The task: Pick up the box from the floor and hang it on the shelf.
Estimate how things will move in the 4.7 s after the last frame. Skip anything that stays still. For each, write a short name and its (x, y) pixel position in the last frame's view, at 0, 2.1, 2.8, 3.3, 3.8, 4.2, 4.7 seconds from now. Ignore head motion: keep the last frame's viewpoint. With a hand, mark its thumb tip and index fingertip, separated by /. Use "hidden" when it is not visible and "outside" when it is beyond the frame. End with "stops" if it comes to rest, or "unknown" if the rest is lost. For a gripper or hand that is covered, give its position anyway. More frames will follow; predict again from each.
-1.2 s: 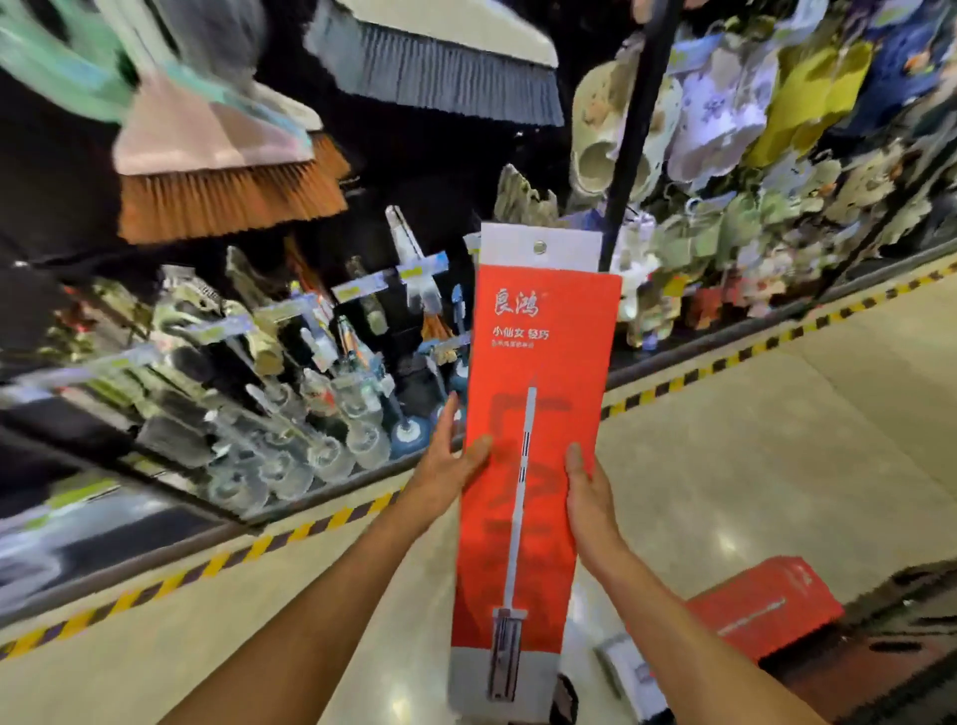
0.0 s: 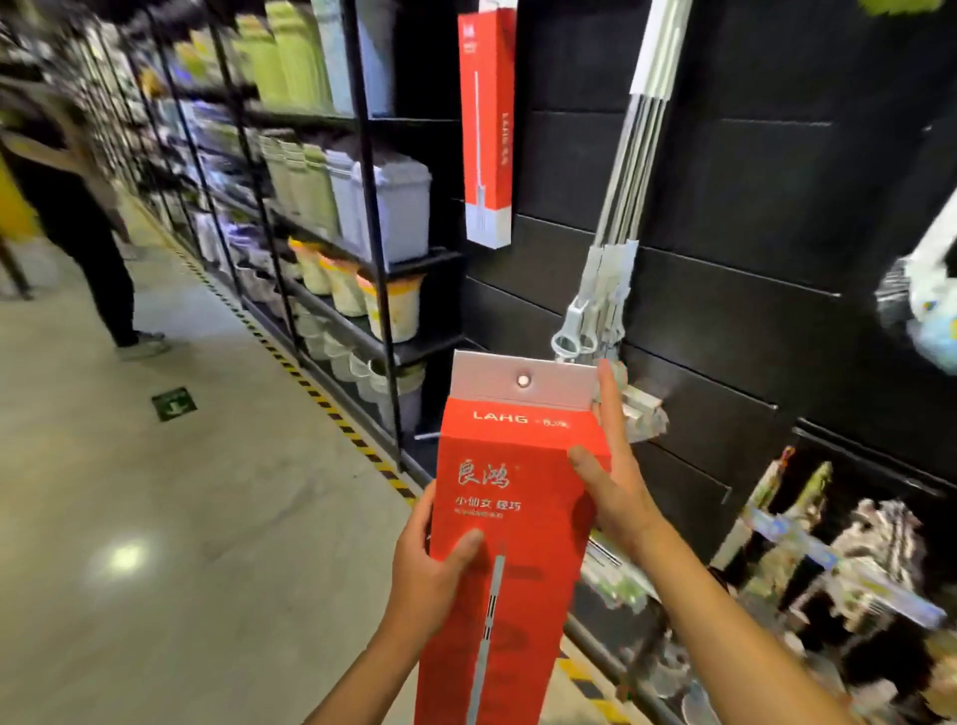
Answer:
red and white mop box: (504, 576) (412, 169) (405, 63) (409, 54) (432, 70) (458, 81) (462, 86)
left hand: (484, 526)/(457, 490) (401, 151)/(408, 153) (385, 54)/(399, 47) (391, 41)/(405, 36) (417, 48)/(432, 51) (440, 50)/(453, 53) (447, 53)/(456, 52)
right hand: (561, 433)/(601, 360) (414, 107)/(441, 78) unknown

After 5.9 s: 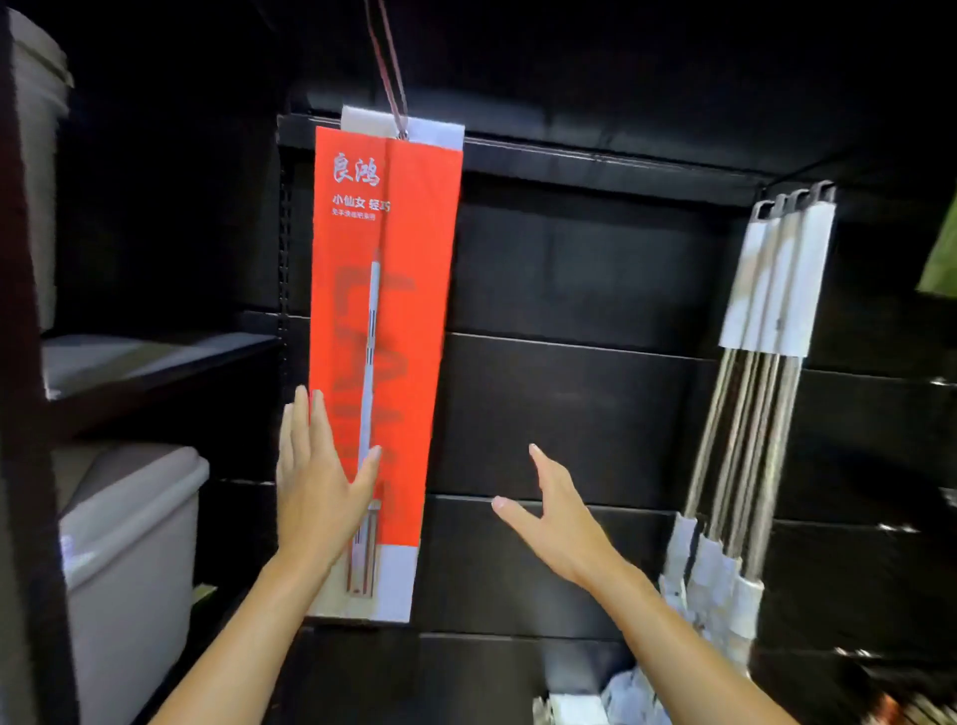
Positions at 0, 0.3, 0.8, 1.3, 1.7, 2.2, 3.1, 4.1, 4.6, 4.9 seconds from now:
left hand: (376, 448)/(310, 395) outside/(518, 660) outside unknown
right hand: (497, 497)/(533, 440) outside/(704, 722) outside unknown

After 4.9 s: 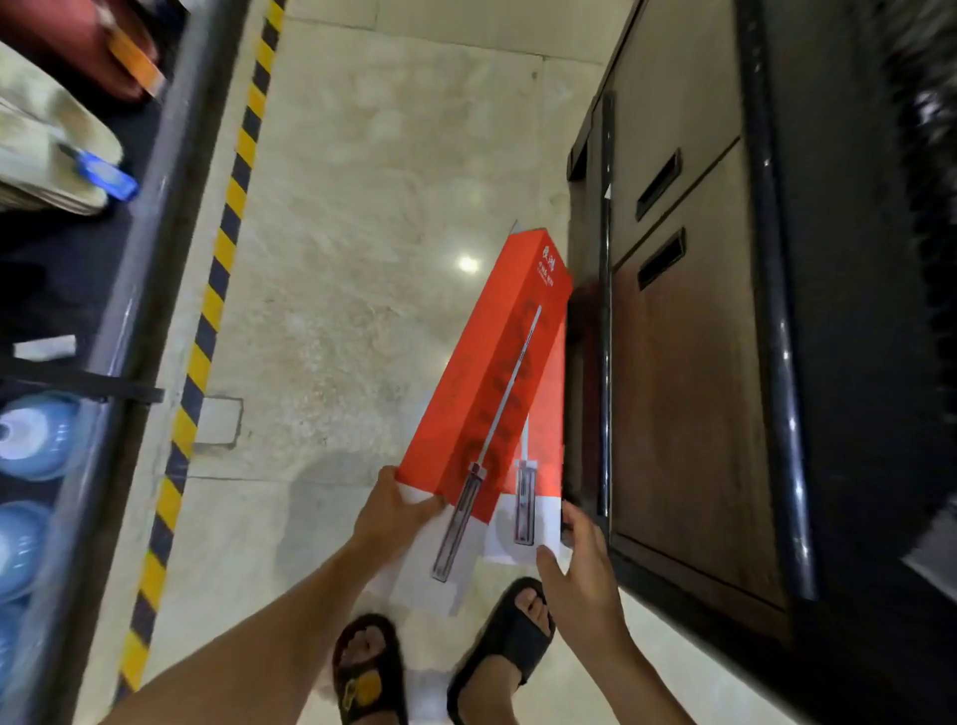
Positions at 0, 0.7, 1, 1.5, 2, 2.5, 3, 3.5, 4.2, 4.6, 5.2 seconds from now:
red and white mop box: (481, 411) (428, 260) outside hidden hidden hidden hidden hidden hidden hidden hidden
left hand: (454, 495)/(413, 474) outside/(128, 609) unknown
right hand: (542, 540)/(559, 501) (571, 251)/(512, 328) unknown

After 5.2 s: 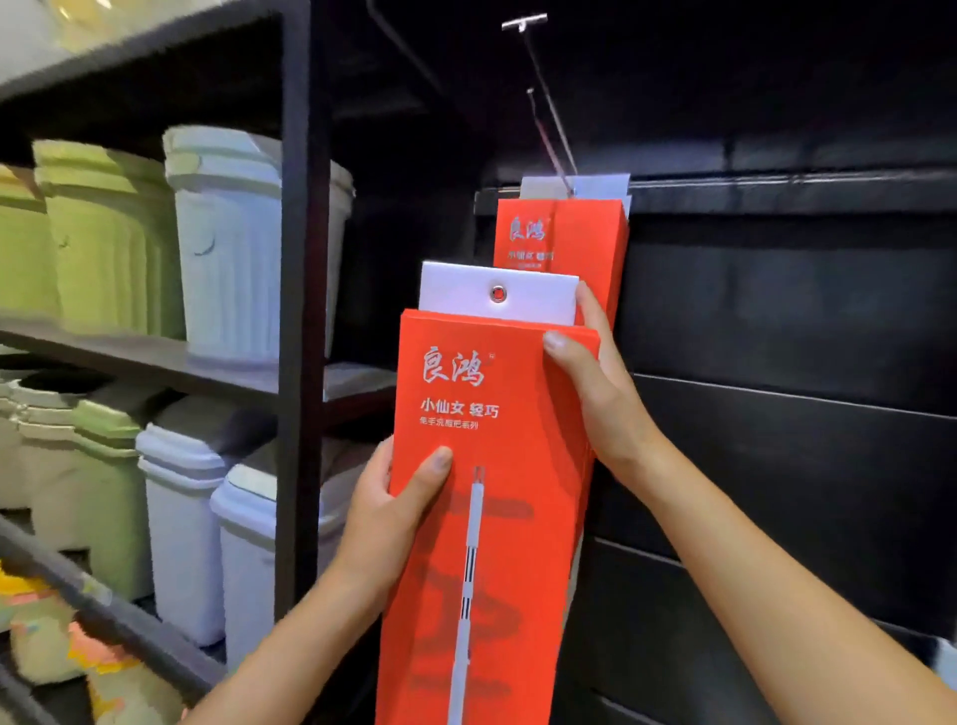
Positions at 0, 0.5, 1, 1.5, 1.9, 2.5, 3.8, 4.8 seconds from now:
red and white mop box: (486, 523) (494, 332) (503, 294) (515, 317) (525, 322) (526, 329) (556, 461) hidden
left hand: (450, 458)/(444, 438) (458, 273)/(469, 275) (462, 252)/(481, 254) (486, 268)/(496, 261) (494, 270)/(501, 254) (496, 272)/(495, 252) outside unknown
right hand: (544, 330)/(565, 280) (537, 136)/(548, 120) (544, 96)/(554, 98) (553, 151)/(571, 139) (564, 170)/(582, 177) (565, 180)/(585, 160) outside unknown

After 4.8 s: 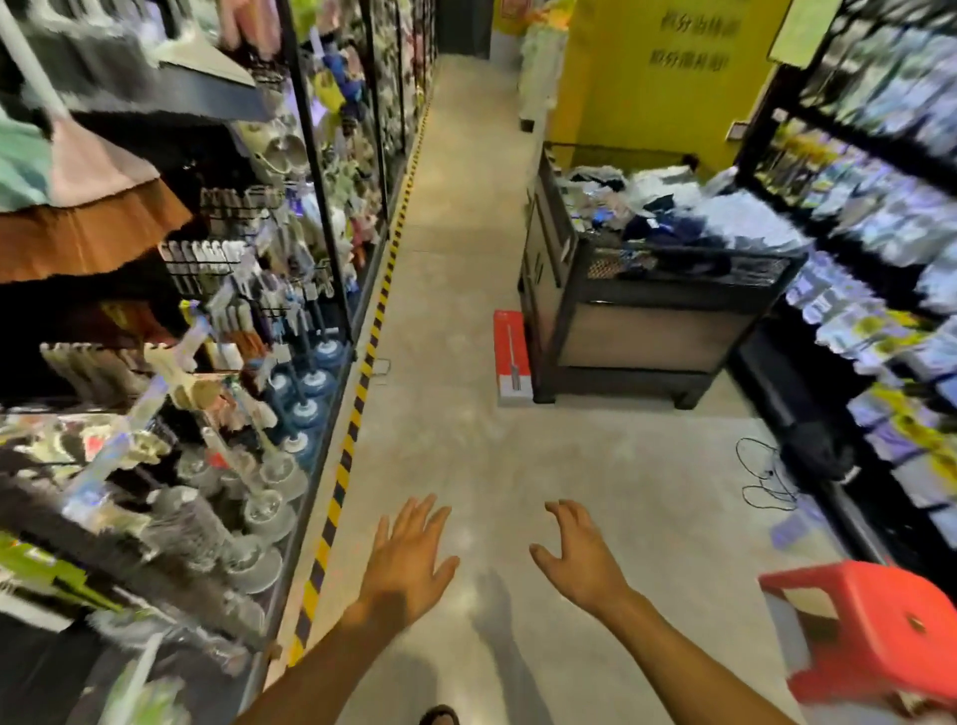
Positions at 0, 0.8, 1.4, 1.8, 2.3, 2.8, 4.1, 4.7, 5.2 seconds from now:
red and white mop box: (511, 356) (511, 356) (511, 356) (511, 356) (511, 356) (511, 356) (488, 311) (488, 313) (482, 288)
left hand: (455, 552)/(447, 501) (506, 323)/(500, 302) (482, 274)/(480, 275) (486, 293)/(486, 293) (498, 352)/(495, 349) (494, 365)/(500, 378) (478, 319)/(473, 325) (467, 286)/(452, 310) (469, 242)/(467, 260)
right hand: (532, 547)/(548, 508) (551, 311)/(560, 302) (518, 277)/(525, 275) (511, 291)/(517, 293) (516, 355)/(520, 360) (518, 371)/(521, 377) (505, 294)/(497, 311) (498, 281)/(493, 297) (492, 267)/(490, 280)

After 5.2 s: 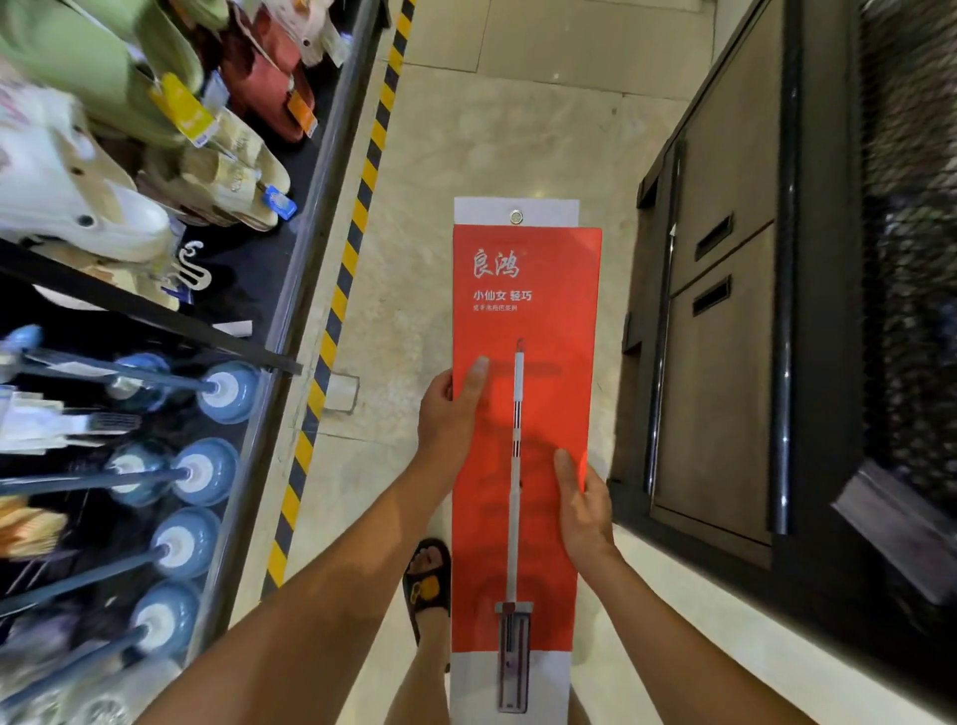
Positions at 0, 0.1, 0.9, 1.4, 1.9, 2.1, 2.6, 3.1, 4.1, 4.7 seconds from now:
red and white mop box: (519, 456) (518, 463) outside hidden hidden hidden hidden hidden hidden hidden
left hand: (487, 354)/(484, 364) (485, 359)/(480, 362) outside unknown

